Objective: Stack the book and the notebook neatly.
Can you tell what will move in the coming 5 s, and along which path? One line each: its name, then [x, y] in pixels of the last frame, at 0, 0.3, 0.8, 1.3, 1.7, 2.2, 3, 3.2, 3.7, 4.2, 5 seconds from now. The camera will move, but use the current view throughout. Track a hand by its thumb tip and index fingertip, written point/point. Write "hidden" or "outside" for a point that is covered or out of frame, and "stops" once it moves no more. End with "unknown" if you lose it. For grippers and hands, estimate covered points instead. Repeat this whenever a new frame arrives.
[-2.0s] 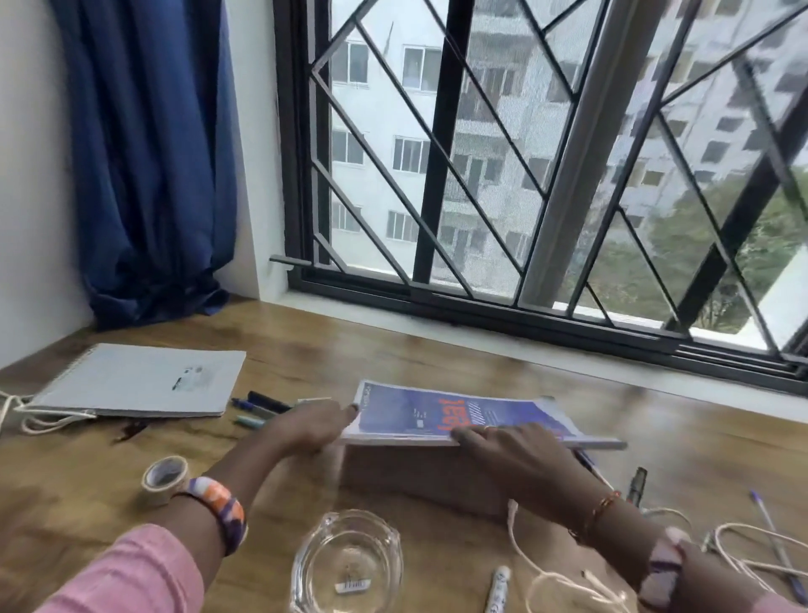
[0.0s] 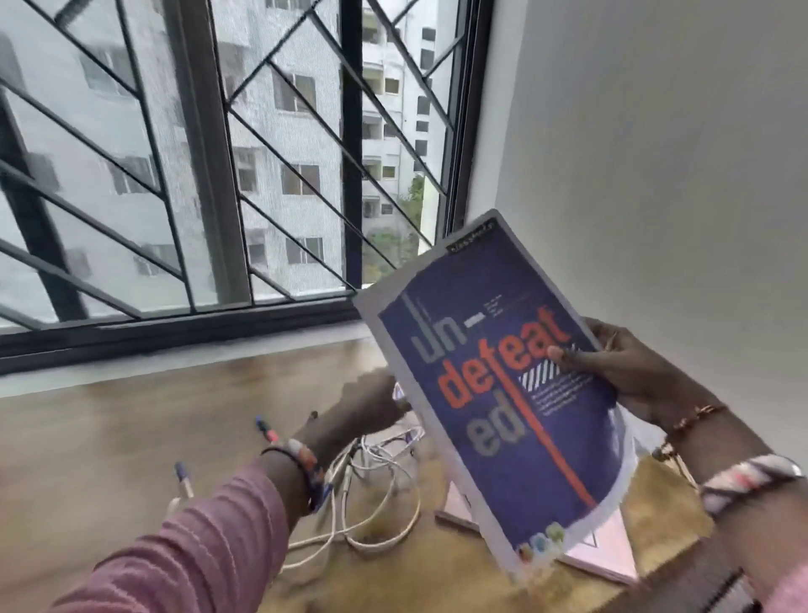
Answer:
blue 'undefeated' book: [499, 392] [528, 418] [432, 444] [460, 448] [376, 471] [319, 473] [383, 557] stops
pink record book: [593, 546] [593, 546] [593, 546] [593, 546] [593, 546] [593, 546] [609, 524] [664, 540] [444, 544] [384, 512] [404, 468]
tangled white cable: [360, 499] [365, 491] [210, 504] [154, 538] stops
clear pen with blue ends: [396, 413] [396, 413] [396, 413] [337, 394] [202, 428] [213, 440] stops
red pen with blue cap: [269, 434] [269, 434] [176, 474] [142, 501] stops
blue and silver pen: hidden [201, 502] [146, 498] [104, 560] stops
blue and grey pen: hidden hidden [161, 490] [138, 520] stops
black pen: [286, 447] [286, 447] [103, 515] [29, 517] stops
left hand: [417, 419]/[409, 386] [430, 488]/[415, 435] [287, 461]/[285, 432] [336, 428]/[332, 407] [257, 455]/[236, 471] [394, 518]/[371, 464] [451, 599]/[426, 564] [484, 590]/outside [348, 574]/[359, 544] [293, 556]/[281, 553] [343, 513]/[329, 507]
right hand: [559, 361]/[538, 335] [555, 377]/[544, 356] [454, 404]/[450, 394] [481, 411]/[483, 404] [416, 443]/[409, 438] [433, 479]/[438, 443] outside/[599, 612] outside/[627, 569] outside/[483, 542] [453, 530]/[452, 528] [478, 496]/[468, 474]

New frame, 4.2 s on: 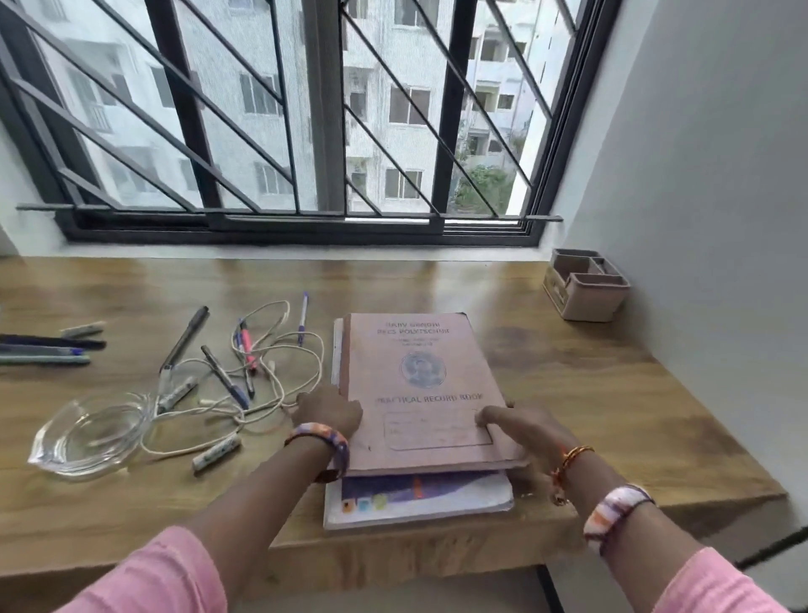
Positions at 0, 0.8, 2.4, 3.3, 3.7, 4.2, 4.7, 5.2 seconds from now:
pink record book: [424, 389] [446, 361] [464, 395] stops
white spiral notepad: hidden hidden outside outside outside outside outside [289, 293]
left hand: [350, 403]/[342, 401] [392, 385]/[382, 379] outside outside unknown
right hand: [480, 418]/[480, 417] [511, 404]/[506, 386] [66, 380]/[41, 387] outside outside outside [92, 247]/[77, 263] [318, 282]/[319, 287]

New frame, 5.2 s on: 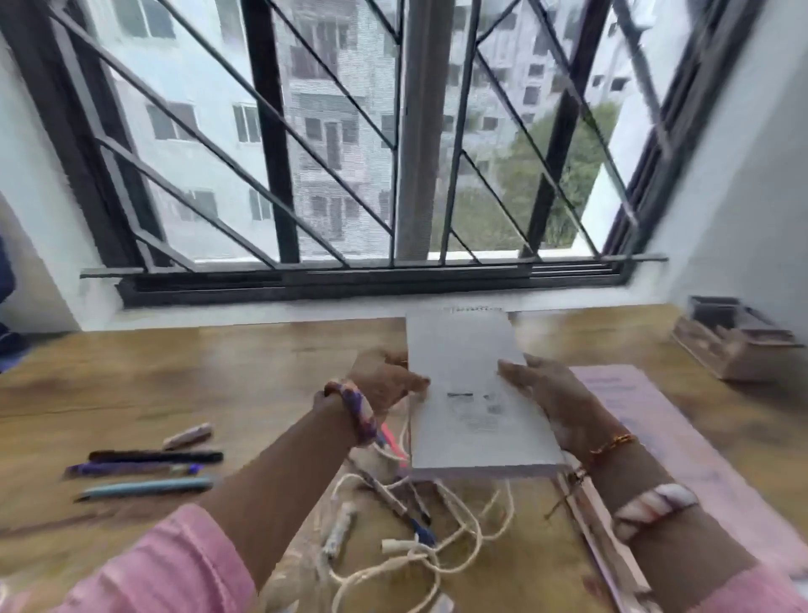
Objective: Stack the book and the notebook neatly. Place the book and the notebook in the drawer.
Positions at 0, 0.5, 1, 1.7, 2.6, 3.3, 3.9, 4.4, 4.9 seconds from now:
white spiral notepad: [475, 392] [628, 432] [605, 440] [616, 441] [608, 442] stops
left hand: [422, 393]/[437, 369] [593, 411]/[562, 407] [546, 444]/[556, 408] [573, 467]/[560, 480] outside outside outside unknown
right hand: [496, 370]/[486, 372] [626, 418]/[618, 410] [605, 415]/[622, 416] [713, 459]/[719, 448] outside outside outside unknown

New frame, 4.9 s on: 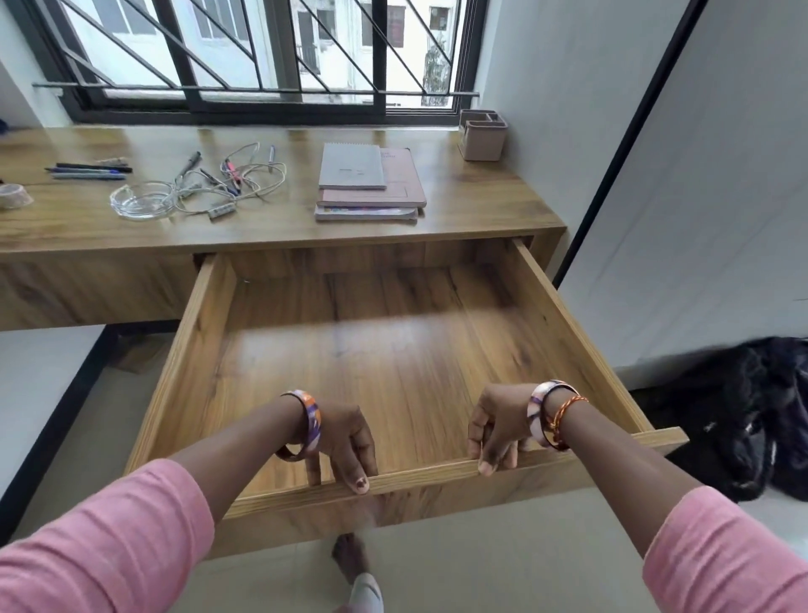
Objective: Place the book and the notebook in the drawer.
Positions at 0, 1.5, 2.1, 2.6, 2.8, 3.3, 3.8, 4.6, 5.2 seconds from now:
blue 'undefeated' book: [366, 214] [384, 260] [358, 391] [295, 480] [292, 482] [292, 480] [296, 310] stops
pink record book: [394, 182] [393, 180] [377, 293] [318, 380] [321, 381] [325, 382] [324, 391] [319, 392] [324, 398]
white spiral notepad: [351, 166] [358, 188] [323, 278] [261, 359] [260, 357] [261, 369] [256, 414] [244, 411] [244, 411]
wooden drawer: [391, 398] [416, 372] stops
right hand: [482, 474]/[478, 459] [433, 250]/[433, 241] [403, 336]/[398, 339] [327, 429]/[347, 434] [325, 433]/[357, 439] [334, 432]/[349, 419] [337, 443]/[339, 417] [336, 379]/[334, 377] [346, 342]/[359, 335]

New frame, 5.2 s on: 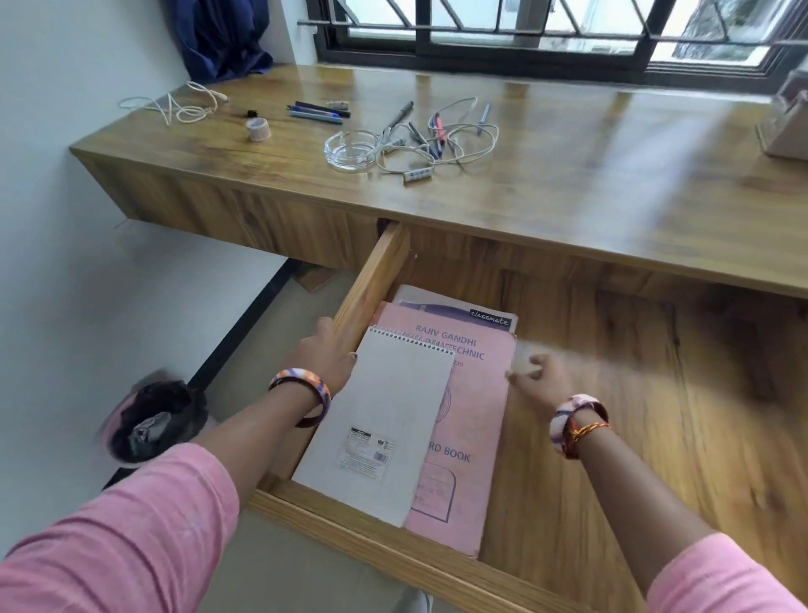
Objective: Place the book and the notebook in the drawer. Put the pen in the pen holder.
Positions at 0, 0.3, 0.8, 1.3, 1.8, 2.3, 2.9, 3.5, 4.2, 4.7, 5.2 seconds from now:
blue 'undefeated' book: [457, 308] [426, 302] [411, 301] [444, 311] [444, 311] [444, 311] [444, 311] hidden hidden hidden hidden
wooden drawer: [568, 449] [568, 449] [568, 449] [568, 449] [568, 449] [563, 473] [562, 377] [561, 299] [564, 259] [567, 252] hidden
left hand: [351, 351]/[331, 331] [346, 353]/[327, 329] [343, 349]/[327, 321] [333, 360]/[324, 331] [435, 490]/[429, 419] [485, 605]/[486, 562] [508, 435]/[513, 422] [565, 296]/[533, 246] [579, 235]/[547, 240] [536, 223]/[522, 230] [437, 153]/[437, 150]
right hand: [506, 369]/[523, 363] [465, 303]/[454, 296] [444, 299]/[434, 294] [482, 398]/[489, 385] [487, 489]/[493, 501] outside/[527, 556] [552, 443]/[548, 415] [544, 309]/[584, 245] [552, 259]/[584, 236] [549, 236]/[544, 227] [460, 188]/[472, 186]

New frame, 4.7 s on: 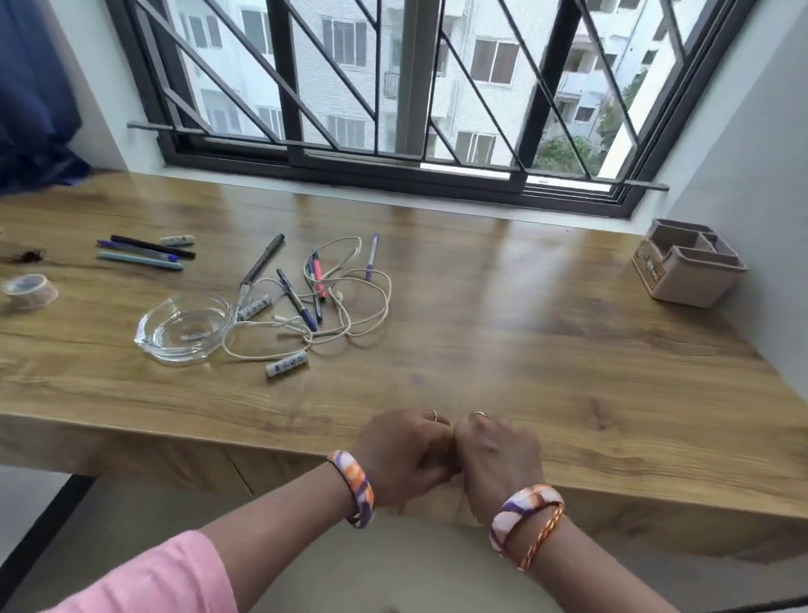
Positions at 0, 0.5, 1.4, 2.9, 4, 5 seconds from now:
red pen with blue cap: [318, 277] [318, 277] [318, 277] [374, 166] [719, 244] hidden
blue and silver pen: [297, 300] [297, 300] [300, 257] [448, 237] [758, 239] hidden
black pen: [263, 259] [263, 259] [254, 249] [262, 208] hidden hidden
left hand: [456, 463]/[438, 463] [308, 351]/[308, 347] [257, 256]/[248, 257] [388, 150]/[389, 135] [676, 208]/[655, 233] [364, 221]/[365, 225]
right hand: [472, 456]/[464, 443] [346, 392]/[363, 384] [315, 263]/[326, 266] [454, 232]/[457, 225] [772, 227]/[777, 221] [441, 248]/[439, 247]

